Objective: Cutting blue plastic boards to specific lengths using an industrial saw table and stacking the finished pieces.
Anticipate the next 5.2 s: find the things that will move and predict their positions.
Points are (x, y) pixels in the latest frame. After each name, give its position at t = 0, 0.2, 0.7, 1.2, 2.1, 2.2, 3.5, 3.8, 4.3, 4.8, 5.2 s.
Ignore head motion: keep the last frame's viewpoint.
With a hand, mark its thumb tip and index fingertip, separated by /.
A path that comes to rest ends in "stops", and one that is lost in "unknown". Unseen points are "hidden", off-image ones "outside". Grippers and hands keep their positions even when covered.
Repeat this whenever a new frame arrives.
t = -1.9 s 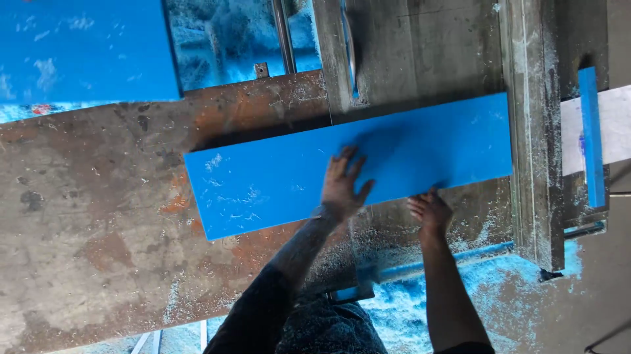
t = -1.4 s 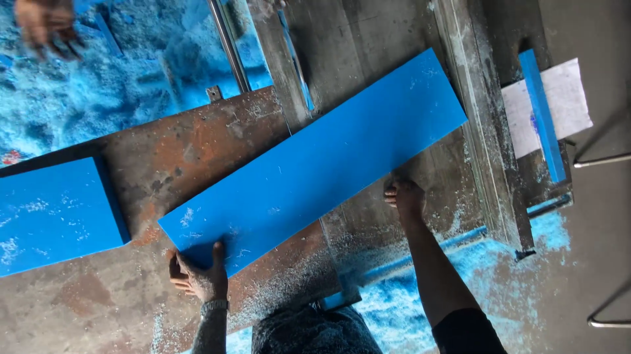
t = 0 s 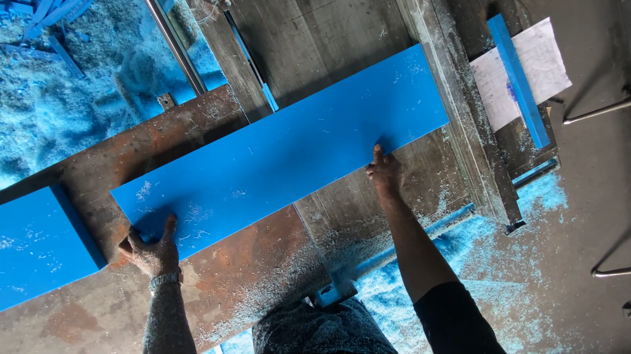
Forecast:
blue plastic board: (286, 154) (288, 149) (293, 146) (299, 144) (281, 149) (285, 147) (281, 147) (280, 142) (281, 138) (279, 126) (275, 118)
left hand: (178, 217)/(139, 223) (182, 216)/(141, 220) (186, 202)/(147, 200) (238, 212)/(208, 169) (228, 219)/(195, 174) (226, 216)/(196, 172) (225, 216)/(193, 171) (223, 214)/(190, 170) (222, 210)/(186, 168) (220, 203)/(183, 158) (216, 197)/(177, 151)
right hand: (377, 145)/(373, 161) (378, 144)/(381, 160) (360, 131)/(373, 103) (359, 162)/(368, 117) (355, 175)/(358, 120) (356, 174)/(360, 119) (358, 168)/(360, 112) (359, 167)/(358, 109) (354, 161)/(353, 105) (355, 150)/(352, 94) (352, 145)/(352, 85)

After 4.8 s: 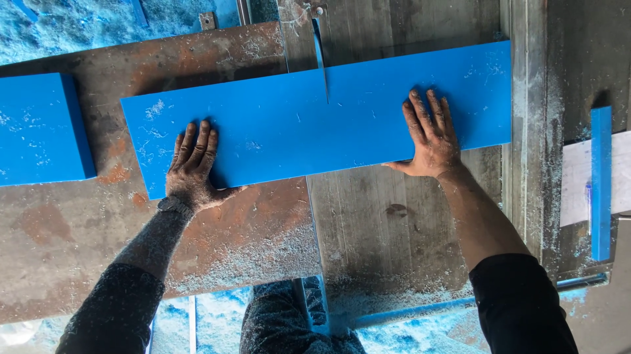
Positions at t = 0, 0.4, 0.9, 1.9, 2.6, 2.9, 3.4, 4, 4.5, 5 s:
blue plastic board: (320, 120) (320, 111) (293, 98) (170, 172) (266, 223) (324, 203) (401, 151) (423, 144) (421, 142) (432, 140)
left hand: (240, 184)/(218, 130) (239, 177)/(214, 122) (220, 172)/(186, 108) (192, 228)/(149, 178) (273, 266)/(258, 229) (326, 246)/(318, 207) (342, 193)/(313, 179) (378, 193)/(349, 169) (377, 196)/(345, 166) (376, 197)/(348, 160)
right hand: (386, 161)/(401, 105) (385, 155)/(403, 97) (365, 140)/(388, 80) (392, 41)/outside (380, 252)/(389, 223) (387, 231)/(409, 211) (459, 170)/(468, 175) (463, 164)/(461, 179) (457, 168)/(461, 179) (409, 192)/(426, 151)

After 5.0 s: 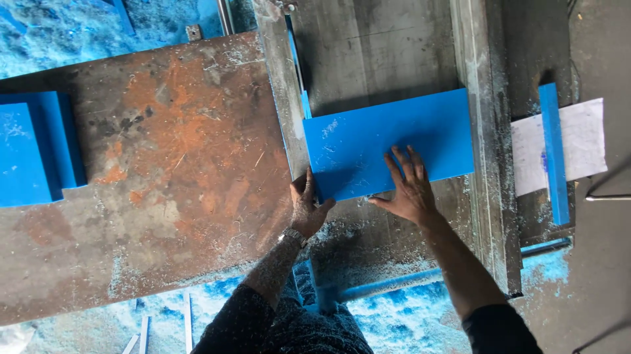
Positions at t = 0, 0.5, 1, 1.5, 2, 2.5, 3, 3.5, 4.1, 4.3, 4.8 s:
blue plastic board: (389, 145) (389, 145) (392, 145) (393, 141) (390, 133) (390, 127) (386, 109) (384, 102) (377, 86) (375, 79) (378, 59)
left hand: (336, 202)/(309, 166) (320, 201)/(307, 175) (254, 183)/(228, 157) (254, 187)/(230, 162) (252, 188)/(228, 162) (251, 192)/(228, 166) (251, 192)/(226, 166) (250, 204)/(226, 176) (252, 207)/(228, 183) (253, 211)/(227, 188) (255, 215)/(230, 192)
right hand: (371, 197)/(383, 156) (369, 194)/(375, 143) (369, 191)/(378, 142) (370, 188)/(378, 138) (367, 180)/(375, 130) (365, 176)/(375, 123) (362, 161)/(372, 106) (359, 156)/(371, 99) (356, 138)/(368, 82) (352, 132)/(362, 75) (355, 115)/(362, 55)

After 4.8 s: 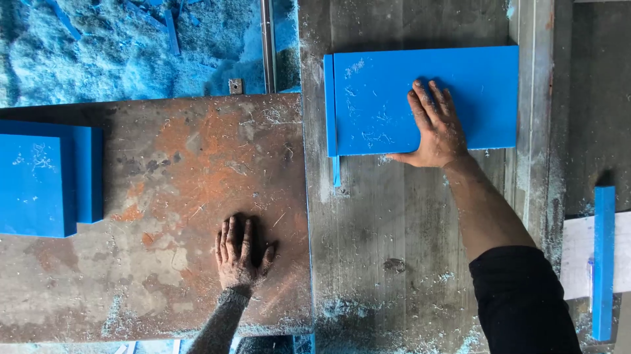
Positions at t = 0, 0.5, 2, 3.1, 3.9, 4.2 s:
blue plastic board: (424, 100) (414, 22) hidden hidden hidden hidden
stack of short blue boards: (44, 179) (44, 179) (44, 179) (44, 179) outside outside
left hand: (271, 246)/(247, 221) (274, 255)/(248, 230) (157, 268)/(114, 250) (22, 215)/outside outside outside/(19, 133)
right hand: (388, 153)/(407, 94) (386, 81)/(401, 23) (296, 318)/(299, 304) (214, 157)/(221, 158) (149, 111)/(186, 112) (139, 94)/(177, 100)

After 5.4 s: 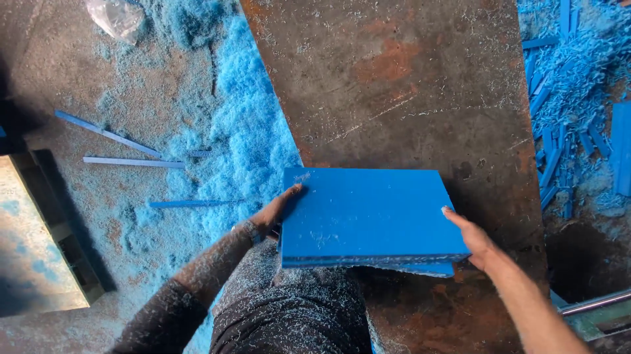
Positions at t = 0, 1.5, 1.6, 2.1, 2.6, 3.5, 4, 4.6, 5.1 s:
stack of short blue boards: (370, 216) (158, 272) (128, 272) (74, 258) outside outside outside outside hidden
left hand: (301, 181)/(301, 201) (130, 275)/(124, 258) (110, 278)/(99, 264) (46, 343)/(65, 322) outside outside outside outside unknown
right hand: (434, 202)/(446, 210) (191, 259)/(207, 234) (148, 247)/(174, 232) (100, 158)/(94, 142) outside outside outside outside (48, 265)/(47, 272)

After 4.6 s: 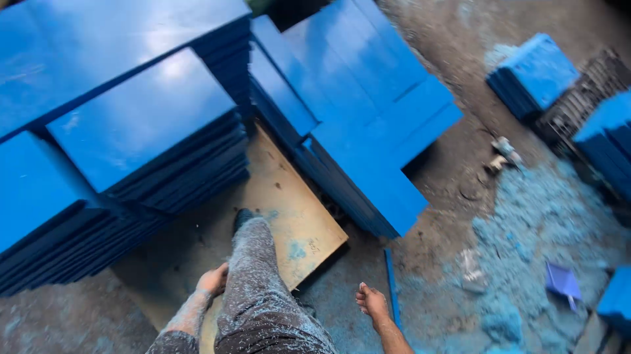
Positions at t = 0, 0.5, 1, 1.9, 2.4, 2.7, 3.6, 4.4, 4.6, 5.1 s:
right hand: (362, 285)/(358, 293) outside outside outside outside outside outside outside outside outside

